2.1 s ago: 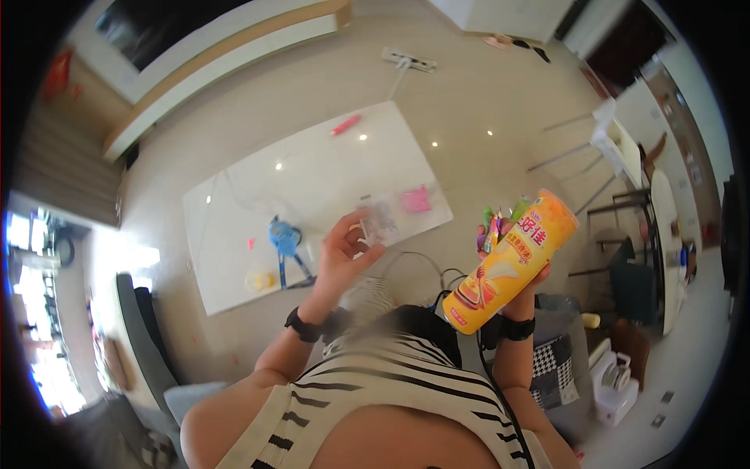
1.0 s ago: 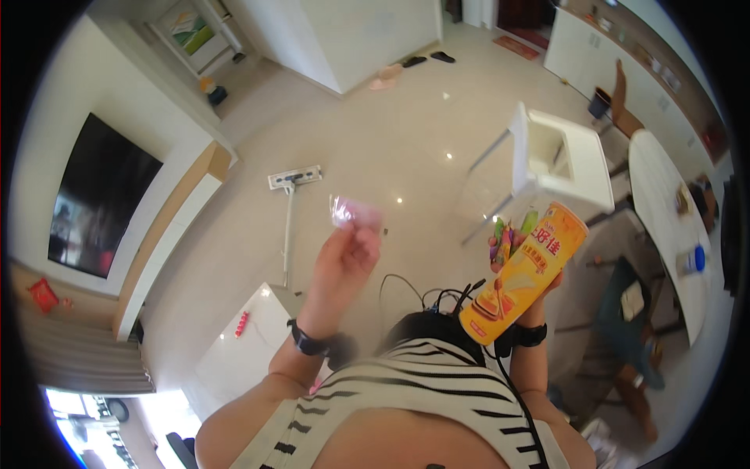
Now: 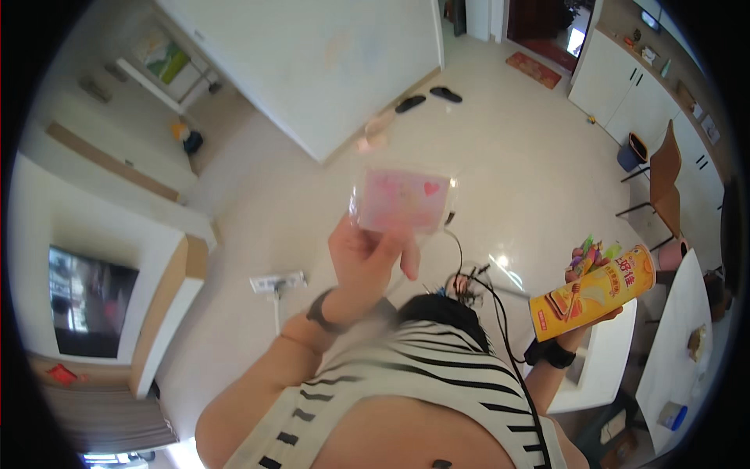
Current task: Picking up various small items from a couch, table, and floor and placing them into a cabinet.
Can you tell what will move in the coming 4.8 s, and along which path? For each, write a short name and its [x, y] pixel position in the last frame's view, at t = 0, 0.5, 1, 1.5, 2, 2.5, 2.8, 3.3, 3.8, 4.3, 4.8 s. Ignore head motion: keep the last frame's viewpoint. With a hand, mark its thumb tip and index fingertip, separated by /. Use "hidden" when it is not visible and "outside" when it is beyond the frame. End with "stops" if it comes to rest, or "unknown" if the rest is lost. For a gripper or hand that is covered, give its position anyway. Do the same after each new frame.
pink card in clear sleeve: [403, 200] [498, 65] [562, 37] [580, 36] [634, 43] [642, 45] stops
yellow chip can: [592, 293] [624, 173] [635, 112] [659, 92] [667, 81] [666, 75] [671, 73] [669, 76] [670, 86] [677, 58] hidden
bunch of colorful candy sticks: [589, 258] [618, 146] [635, 101] [658, 82] [668, 79] [667, 67] [670, 63] [669, 70] [672, 69] stops
left hand: [400, 228]/[400, 207] [496, 70]/[496, 71] [559, 33]/[563, 34] [578, 33]/[578, 35] [631, 42]/[632, 43] [646, 50]/[645, 50] [650, 37]/[649, 36] unknown
right hand: [623, 313]/[606, 254] [655, 184]/[627, 150] [652, 117]/[643, 107] [672, 95]/[663, 87] [676, 84]/[671, 81] [674, 72]/[669, 73] [679, 73]/[671, 66] [675, 75]/[670, 74] [675, 84]/[681, 94] unknown

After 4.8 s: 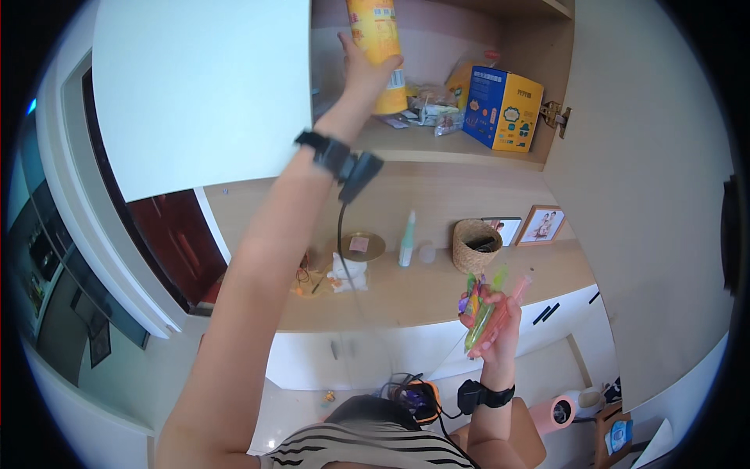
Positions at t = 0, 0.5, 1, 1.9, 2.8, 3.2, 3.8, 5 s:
yellow chip can: [379, 49] [369, 71] [364, 65] [366, 63] [366, 63] hidden hidden hidden
bunch of colorful candy sticks: [489, 310] [509, 331] [491, 312] [389, 97] [385, 116] [385, 116] hidden hidden
white cabinet door: [645, 205] [645, 205] [645, 205] [645, 205] [645, 205] [645, 205] [620, 215] [569, 153]
brown chair: [516, 436] [516, 436] [516, 436] [516, 436] [516, 436] [516, 436] [516, 436] [480, 460]
left hand: [396, 62]/[344, 39] [384, 83]/[356, 65] [374, 72]/[361, 61] [330, 251]/[333, 231] [317, 280]/[322, 269] [286, 319]/[293, 313] [267, 411]/[273, 402] [454, 462]/[452, 446]
right hand: [512, 295]/[490, 292] [535, 331]/[506, 335] [526, 319]/[493, 326] [380, 100]/[366, 99] [401, 57]/[412, 57] [636, 298]/[633, 291] [589, 349]/[609, 319] outside

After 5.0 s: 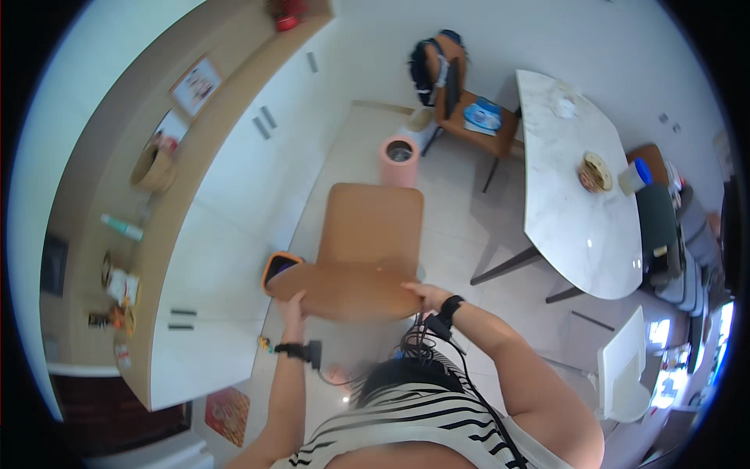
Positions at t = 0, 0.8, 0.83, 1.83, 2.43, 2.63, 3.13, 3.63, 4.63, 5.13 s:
brown chair: [361, 256] [449, 228] [452, 225] [462, 180] stops
white tissue: [565, 107] [565, 107] [565, 107] [565, 107] [565, 107] [565, 107] [567, 118] [580, 85] [563, 180] [557, 171]
left hand: [304, 292]/[290, 282] [404, 196]/[394, 180] [410, 187]/[403, 172] [506, 137]/[507, 126] [574, 96]/[575, 94] [563, 105]/[564, 104] [565, 113]/[566, 110] [581, 80]/[578, 78] [561, 208]/[564, 191] [556, 197]/[558, 185]
right hand: [404, 293]/[397, 286] [489, 267]/[475, 274] [486, 266]/[473, 272] [559, 348]/[552, 345] [573, 268]/[583, 269] [565, 267]/[579, 270] [569, 267]/[581, 275] [562, 283]/[577, 285] [569, 262]/[575, 264] [569, 264]/[576, 265]

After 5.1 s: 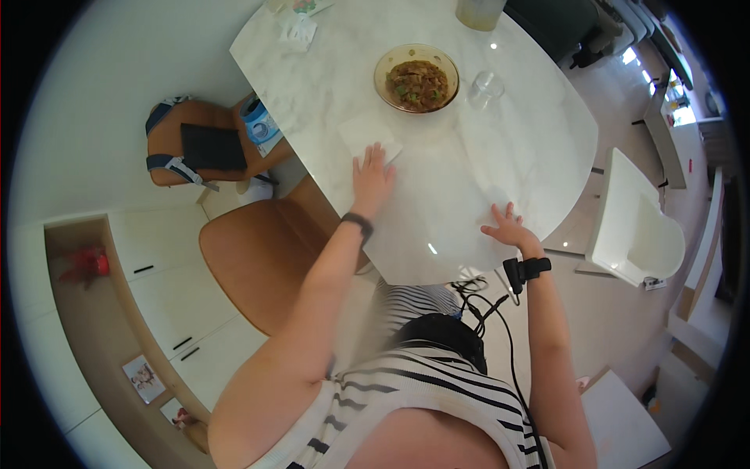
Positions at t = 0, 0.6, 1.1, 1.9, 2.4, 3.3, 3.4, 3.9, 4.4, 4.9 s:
white tissue: [369, 140] [318, 152] [395, 257] [337, 411] [304, 416] hidden hidden hidden hidden hidden
left hand: [399, 176]/[388, 154] [343, 170]/[335, 154] [385, 276]/[385, 263] [339, 412]/[336, 412] [303, 413]/[299, 412] [505, 280]/[503, 271] [514, 275]/[512, 266] [554, 234]/[550, 239] [631, 221]/[628, 217] [600, 206]/[599, 210]
right hand: [482, 233]/[495, 207] [492, 229]/[502, 207] [432, 245]/[425, 230] [352, 404]/[348, 391] [482, 376]/[479, 363] [550, 388]/[550, 385] [547, 389]/[547, 387] [555, 389]/[554, 388] [604, 347]/[602, 347] [684, 255]/[683, 254]

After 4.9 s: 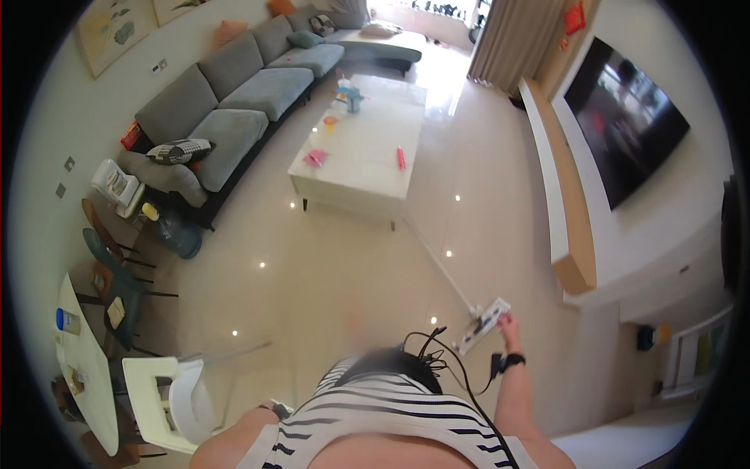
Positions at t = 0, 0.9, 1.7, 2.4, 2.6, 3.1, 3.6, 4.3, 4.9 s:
pink beaded bottle: [401, 157] [401, 157] [393, 163] [354, 99] [345, 90] [349, 115] [359, 119] [358, 142] [368, 78]
left hand: [277, 396]/[280, 400] [302, 176]/[299, 176] [320, 129]/[315, 130] [327, 129]/[324, 129] [341, 115]/[343, 109] [339, 122]/[343, 131] [338, 126]/[337, 125] [349, 125]/[350, 123] [364, 75]/[367, 79]
right hand: [498, 316]/[499, 313] [415, 170]/[416, 173] [390, 168]/[396, 165] [354, 106]/[356, 105] [345, 97]/[348, 97] [357, 120]/[359, 121] [357, 126]/[361, 126] [356, 148]/[359, 149] [379, 77]/[370, 84]

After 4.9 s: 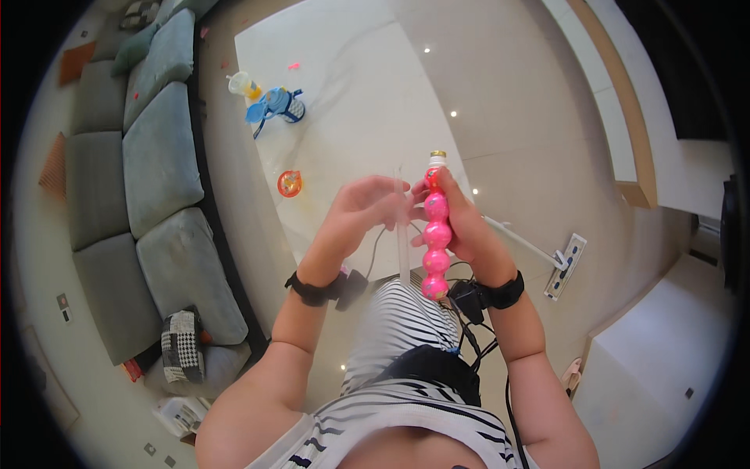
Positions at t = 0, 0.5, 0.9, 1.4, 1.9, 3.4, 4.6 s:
pink beaded bottle: [436, 229] [591, 451] [602, 467] outside outside outside outside
clear wrapped straw: [403, 240] [583, 434] [601, 455] outside outside hidden outside
left hand: [397, 195]/[407, 190] [602, 426]/[605, 414] [611, 452]/[615, 446] [591, 468]/[595, 466] outside outside outside
right hand: [442, 166]/[418, 191] [621, 419]/[602, 420] [615, 452]/[611, 448] outside/[594, 468] outside outside outside

